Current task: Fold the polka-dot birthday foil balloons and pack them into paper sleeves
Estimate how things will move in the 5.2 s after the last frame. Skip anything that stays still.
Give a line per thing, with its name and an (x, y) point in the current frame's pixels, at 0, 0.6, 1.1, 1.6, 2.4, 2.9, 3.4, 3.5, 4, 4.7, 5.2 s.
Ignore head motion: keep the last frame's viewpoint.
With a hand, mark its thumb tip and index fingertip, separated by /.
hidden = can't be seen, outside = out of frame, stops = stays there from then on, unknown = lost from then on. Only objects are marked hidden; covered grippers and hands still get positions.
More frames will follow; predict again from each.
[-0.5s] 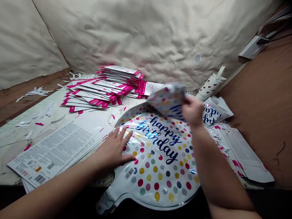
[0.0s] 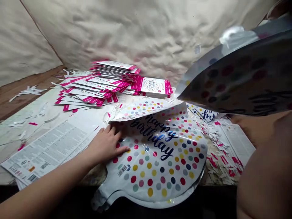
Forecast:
polka-dot birthday foil balloon: (158, 113) (151, 136) (152, 137) (154, 126) (154, 131) (150, 139) (149, 149) (148, 149) (144, 136) (152, 135) (162, 155)
left hand: (129, 147)/(123, 133) (118, 116)/(116, 117) (132, 139)/(136, 136) (163, 133)/(164, 123) (150, 155)/(151, 151) (150, 150)/(152, 149) (167, 144)/(172, 134) (164, 143)/(169, 131) (130, 122)/(133, 114) (149, 160)/(150, 141) (147, 164)/(162, 156)

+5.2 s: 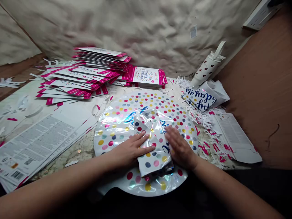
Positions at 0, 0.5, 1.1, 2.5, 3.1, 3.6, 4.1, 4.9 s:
polka-dot birthday foil balloon: (153, 146) (151, 125) (146, 122) (201, 102) stops
polka-dot birthday foil balloon: (141, 149) (141, 149) (141, 149) (154, 134) (149, 138) (146, 126) (148, 111) (147, 111)
left hand: (139, 156)/(154, 147) (141, 129)/(136, 136) (133, 120)/(131, 123) (167, 174)/(161, 173) (105, 173)/(117, 170) (97, 143)/(107, 142) (117, 112)/(116, 106) (138, 129)/(134, 114)
right hand: (167, 147)/(163, 136) (162, 123)/(161, 128) (141, 127)/(139, 116) (185, 138)/(178, 134) (188, 161)/(174, 150) (193, 141)/(186, 139) (182, 114)/(186, 120) (189, 129)/(193, 121)

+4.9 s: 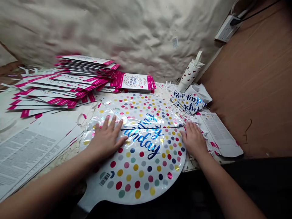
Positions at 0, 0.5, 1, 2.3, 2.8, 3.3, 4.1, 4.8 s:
polka-dot birthday foil balloon: (136, 117) (131, 114) (119, 115) (131, 120) (135, 125) (133, 126) (126, 136) (128, 143)
left hand: (128, 136)/(124, 121) (149, 144)/(141, 125) (113, 144)/(116, 142) (138, 145)/(138, 143) (151, 141)/(155, 128) (127, 161)/(133, 154) (122, 173)/(126, 171) (150, 136)/(154, 125)
right hand: (178, 131)/(181, 123) (160, 107)/(173, 96) (115, 131)/(109, 120) (151, 118)/(146, 113) (167, 100)/(169, 102) (139, 148)/(129, 143) (144, 157)/(137, 148) (151, 159)/(148, 162)

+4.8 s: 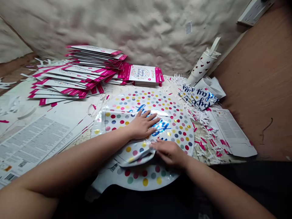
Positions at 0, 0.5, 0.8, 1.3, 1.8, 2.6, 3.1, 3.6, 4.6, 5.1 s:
polka-dot birthday foil balloon: (135, 135) (134, 129) (132, 125) (143, 138) (151, 148) (146, 130) (214, 86) (197, 95) (199, 99) (199, 99)
polka-dot birthday foil balloon: (151, 149) (151, 149) (151, 149) (151, 149) (151, 149) (151, 149) (151, 149) (136, 129) (144, 130) (146, 126)
left hand: (156, 130)/(160, 119) (126, 132)/(130, 118) (140, 159)/(139, 135) (129, 149)/(140, 135) (134, 154)/(143, 150) (138, 130)/(133, 131) (170, 161)/(170, 161) (164, 173)/(166, 178) (163, 158)/(161, 159) unknown
right hand: (158, 152)/(154, 154) (156, 124)/(157, 131) (148, 142)/(141, 133) (163, 150)/(168, 132) (160, 151)/(154, 149) (141, 134)/(141, 120) (208, 99)/(215, 85) (192, 92)/(201, 89) (172, 169)/(171, 160) (176, 150)/(177, 152)

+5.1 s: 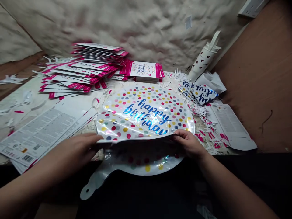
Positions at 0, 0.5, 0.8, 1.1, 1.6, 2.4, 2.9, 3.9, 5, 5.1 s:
polka-dot birthday foil balloon: (145, 117) (142, 125) (144, 122) (146, 109) (141, 108) (140, 109) (128, 103) (138, 95) (142, 126) (142, 126)
right hand: (173, 138)/(174, 141) (187, 140)/(179, 130) (187, 126)/(183, 126) (180, 109)/(182, 115) (133, 130)/(136, 113) (166, 98)/(174, 90) (119, 126)/(111, 117) (152, 114)/(143, 109) (160, 136)/(151, 133) (160, 135)/(151, 133)

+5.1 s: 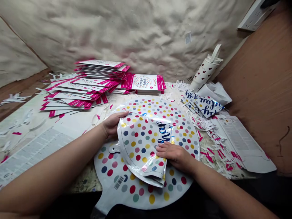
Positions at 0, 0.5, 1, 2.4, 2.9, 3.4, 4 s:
polka-dot birthday foil balloon: (145, 143) (145, 145) (145, 141) (139, 138) (136, 137) (136, 137) (132, 142)
left hand: (131, 113)/(137, 122) (147, 133)/(153, 128) (130, 122)/(133, 114) (118, 136)/(123, 123) (147, 134)/(149, 119) (139, 130)/(141, 116) (146, 137)/(152, 125)
right hand: (165, 157)/(155, 155) (166, 156)/(156, 156) (171, 160)/(162, 161) (173, 157)/(166, 158) (168, 152)/(165, 135) (153, 147)/(146, 147) (153, 155)/(145, 152)

